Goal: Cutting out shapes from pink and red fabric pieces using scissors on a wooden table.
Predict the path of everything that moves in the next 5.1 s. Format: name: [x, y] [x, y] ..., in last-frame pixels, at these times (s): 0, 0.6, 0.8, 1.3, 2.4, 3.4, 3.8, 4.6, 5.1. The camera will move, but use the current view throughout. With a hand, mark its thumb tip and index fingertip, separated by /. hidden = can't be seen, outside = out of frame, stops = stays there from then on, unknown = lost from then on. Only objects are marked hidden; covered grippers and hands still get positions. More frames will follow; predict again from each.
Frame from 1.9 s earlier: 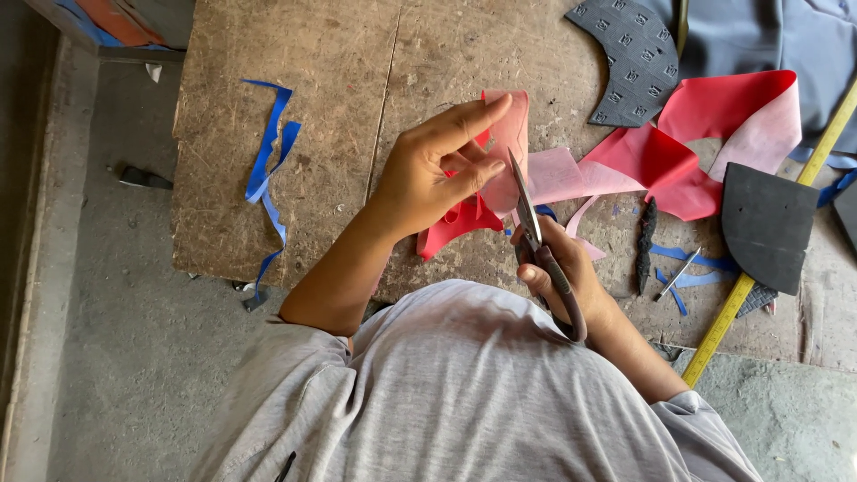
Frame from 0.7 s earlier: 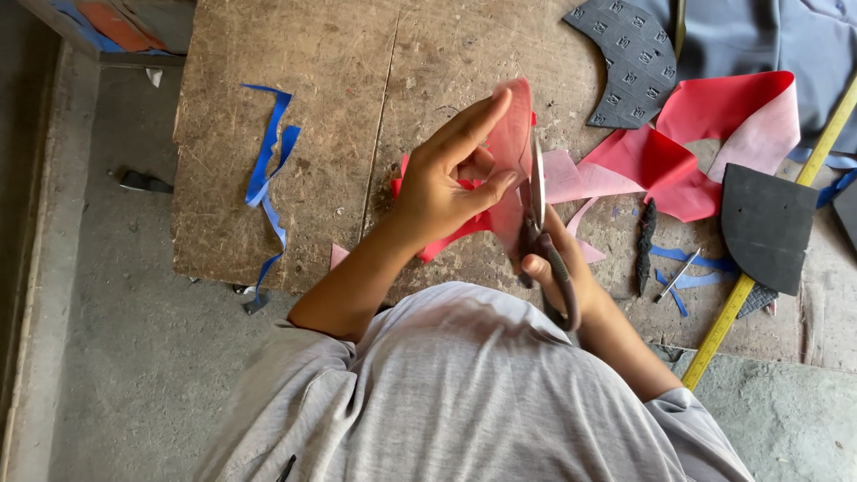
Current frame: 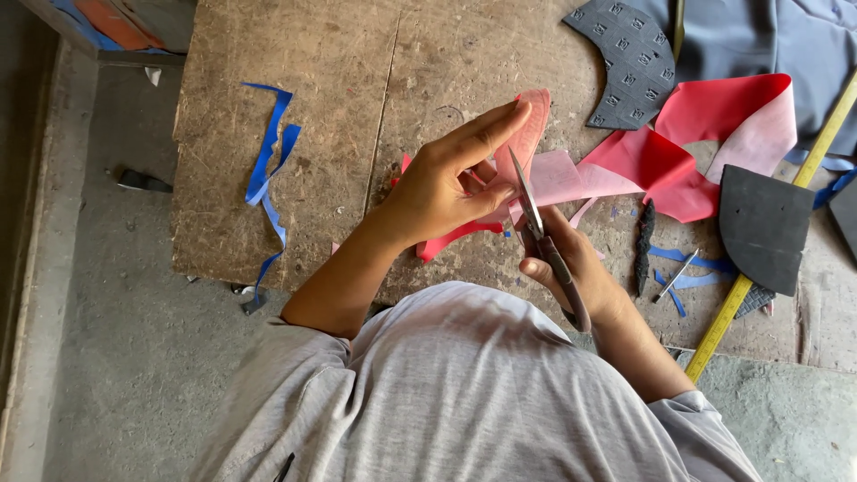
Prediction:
narrow curved pink and red fabric shape: [522, 141] [527, 156] [528, 155] [522, 163] [539, 133] [512, 139] [512, 131] [526, 127] [537, 143]
left hand: [506, 189]/[525, 113] [520, 180]/[519, 111] [525, 179]/[517, 107] [507, 186]/[528, 103] [513, 198]/[534, 103] [509, 161]/[505, 121] [520, 172]/[505, 129] [518, 166]/[510, 115] [521, 195]/[521, 117]
right hand: [524, 266]/[519, 229] [522, 266]/[511, 202] [534, 254]/[531, 190] [528, 269]/[519, 244] [520, 271]/[512, 234] [513, 268]/[508, 236] [509, 264]/[509, 221] [513, 264]/[510, 235] [521, 265]/[509, 231]

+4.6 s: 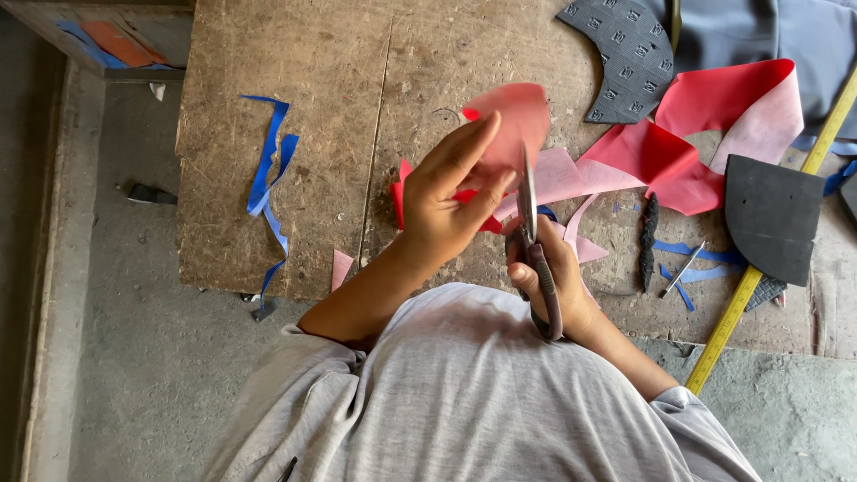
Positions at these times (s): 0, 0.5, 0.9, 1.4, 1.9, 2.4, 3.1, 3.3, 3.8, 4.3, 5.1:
large metal scissors: [532, 241] [536, 240] [532, 243] [541, 244] [538, 247] [544, 228] [542, 237] [540, 233] [544, 234] [540, 233] [594, 205]
narrow curved pink and red fabric shape: [512, 131] [524, 146] [519, 140] [538, 125] [533, 124] [523, 142] [521, 118] [523, 115] [529, 116] [526, 112] [527, 152]
left hand: [506, 170]/[494, 120] [512, 198]/[505, 121] [505, 172]/[507, 117] [513, 189]/[536, 124] [512, 175]/[522, 128] [526, 177]/[508, 137] [513, 172]/[509, 125] [514, 173]/[510, 124] [519, 175]/[516, 125] [509, 160]/[508, 127] [530, 189]/[482, 131]
right hand: [508, 267]/[506, 238] [515, 268]/[504, 233] [515, 272]/[500, 243] [518, 278]/[510, 235] [521, 282]/[514, 244] [525, 265]/[510, 235] [516, 270]/[516, 224] [518, 266]/[516, 224] [522, 262]/[519, 223] [520, 260]/[517, 231] [579, 220]/[555, 190]

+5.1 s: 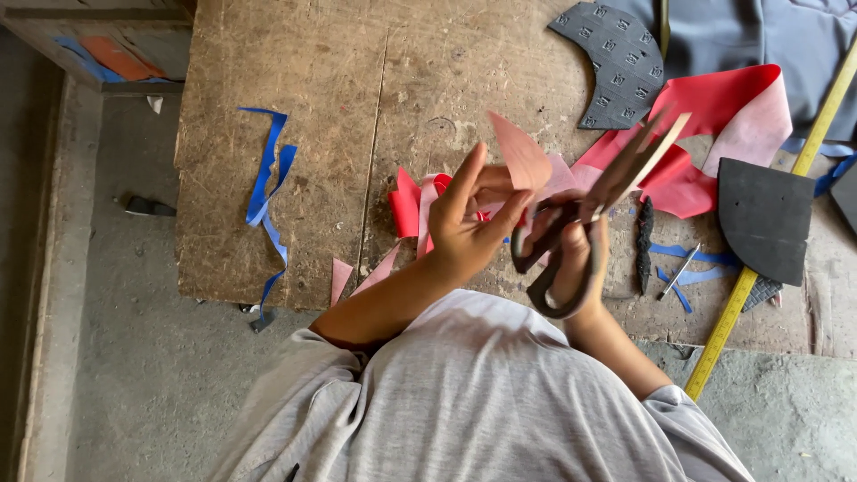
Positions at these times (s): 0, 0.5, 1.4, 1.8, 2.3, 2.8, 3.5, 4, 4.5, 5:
large metal scissors: [589, 212] [619, 199] [603, 210] [581, 229] [524, 233] [512, 235] [534, 229] [631, 213] [622, 212] [615, 213]
narrow curved pink and red fabric shape: [522, 161] [535, 228] [521, 230] [516, 226] [457, 155] [471, 157] [529, 184] [530, 201] [537, 191] [532, 209]
left hand: [525, 197]/[478, 141] [526, 224]/[537, 199] [529, 227]/[529, 218] [503, 211]/[526, 230] [486, 184]/[478, 173] [496, 183]/[496, 176] [529, 193]/[519, 183] [506, 197]/[501, 156] [533, 226]/[535, 165] [536, 223]/[540, 199]
right hand: [575, 226]/[550, 197] [551, 223]/[586, 189] [537, 224]/[579, 194] [528, 230]/[560, 204] [500, 249]/[499, 214] [492, 246]/[490, 230] [522, 246]/[504, 236] [567, 215]/[604, 190] [553, 213]/[606, 186] [551, 220]/[593, 186]

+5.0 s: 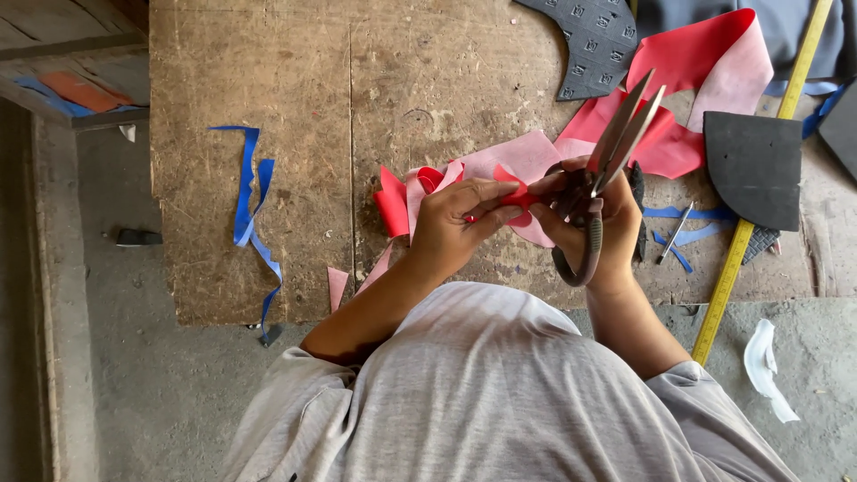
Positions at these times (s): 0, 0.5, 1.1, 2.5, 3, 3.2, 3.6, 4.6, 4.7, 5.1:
large metal scissors: [596, 190] [584, 199] [585, 200] [529, 219] [587, 184] [640, 158] [744, 99] [531, 257] [529, 258] [519, 258]
narrow curved pink and red fabric shape: [512, 197] [521, 210] [485, 169] [516, 176] [525, 204] [562, 179] [567, 141] [577, 71] stops
folded pink and red fabric offcut: [426, 187] [426, 187] [426, 187] [426, 187] [426, 187] [426, 187] [426, 187] [431, 196] [429, 196] [326, 105]
thin red and pink fabric scrap: hidden hidden hidden hidden [484, 168] [484, 168] [428, 178] [293, 183] stops
left hand: [518, 211]/[518, 185] [516, 215]/[510, 214] [495, 203]/[490, 179] [518, 188]/[515, 170] [535, 219]/[529, 191] [524, 200]/[498, 140] [450, 218]/[427, 172] [435, 223]/[406, 180] [429, 217]/[401, 172] [332, 109]/[325, 100]
right hand: [532, 205]/[570, 165] [529, 209]/[559, 174] [551, 213]/[558, 171] [520, 238]/[501, 214] [545, 201]/[564, 170] [588, 175]/[613, 145] [697, 82]/[712, 73] [509, 258]/[520, 266] [506, 260]/[518, 269] [499, 253]/[512, 275]

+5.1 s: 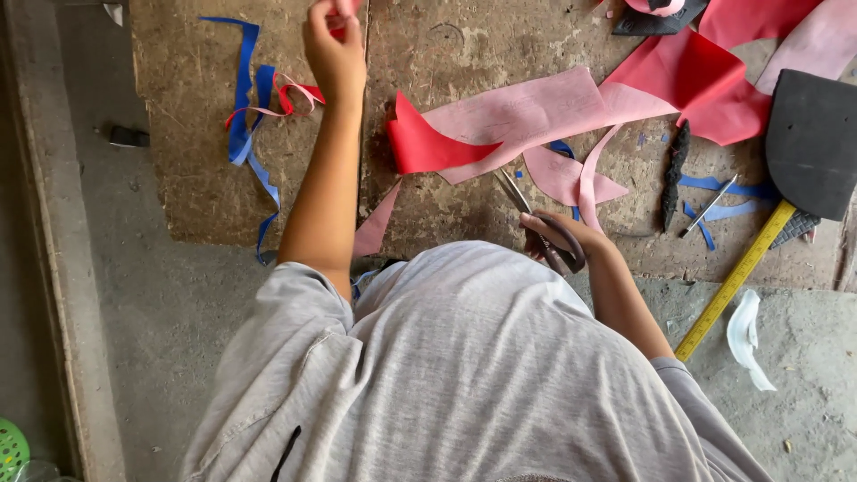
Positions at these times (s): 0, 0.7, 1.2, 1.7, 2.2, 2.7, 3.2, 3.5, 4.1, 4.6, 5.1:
large metal scissors: [538, 225] [524, 190] [525, 197] [521, 187] [524, 184] [674, 108] [646, 176] [648, 163] [651, 168] [570, 239] [580, 235]
folded pink and red fabric offcut: [341, 13] [330, 54] stops
wide pink and red fabric piece with traced lines: hidden [474, 129] [458, 134] [442, 143] [443, 162] [578, 132] [583, 152] [534, 140] [569, 133] [510, 70] [533, 78]
long red and pink fabric strip: [702, 72] [710, 83] [707, 82] [702, 88] [690, 97] [742, 120] stops
left hand: [349, 20]/[341, 6] [505, 152]/[507, 156] [504, 147]/[507, 145] [489, 172]/[493, 167] [490, 201]/[493, 192] [546, 204]/[550, 191] [529, 148]/[517, 103] [510, 118]/[474, 82] [558, 187]/[557, 135] [546, 123]/[517, 72] [547, 139]/[533, 93]
right hand: [519, 217]/[527, 241] [531, 159]/[504, 183] [526, 167]/[506, 198] [507, 163]/[505, 192] [511, 149]/[509, 180] [611, 131]/[618, 116] [584, 183]/[610, 158] [590, 185]/[631, 147] [593, 178]/[638, 143] [548, 294]/[538, 213] [556, 285]/[551, 207]

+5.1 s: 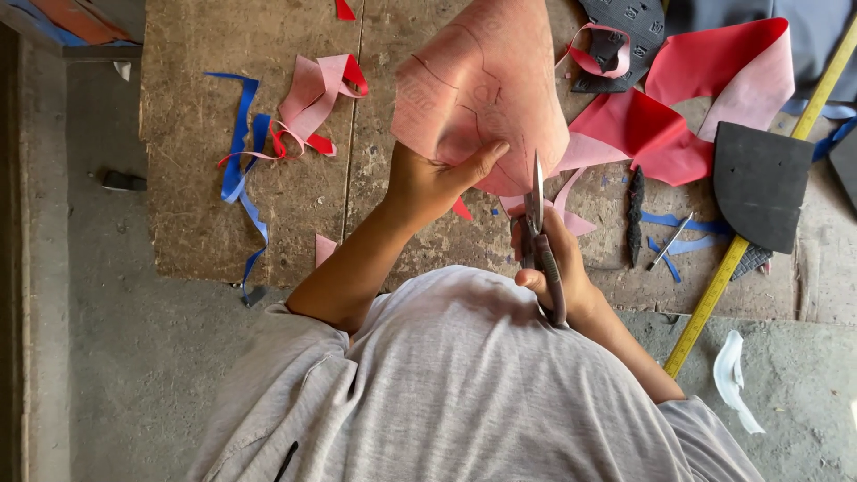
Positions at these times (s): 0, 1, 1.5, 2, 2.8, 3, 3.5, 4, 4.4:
large metal scissors: [538, 238] [547, 235] [548, 232] [550, 239] [559, 223] [562, 223] [544, 238] stops
wide pink and red fabric piece with traced lines: [485, 96] [527, 124] [540, 139] [537, 140] [541, 141] [542, 143] [527, 134] [532, 136] [536, 117]
left hand: [500, 147]/[485, 109] [514, 189]/[506, 120] [511, 207]/[513, 142] [504, 206]/[517, 124] [529, 183]/[477, 107] [532, 179]/[491, 98] [504, 167]/[511, 85] [504, 177]/[521, 91] [512, 179]/[504, 67]
right hand: [518, 283]/[513, 217] [521, 278]/[525, 237] [523, 286]/[527, 245] [534, 287]/[524, 232] [541, 273]/[532, 208] [546, 262]/[530, 227] [545, 299]/[519, 227] [541, 300]/[520, 232] [540, 301]/[509, 230]

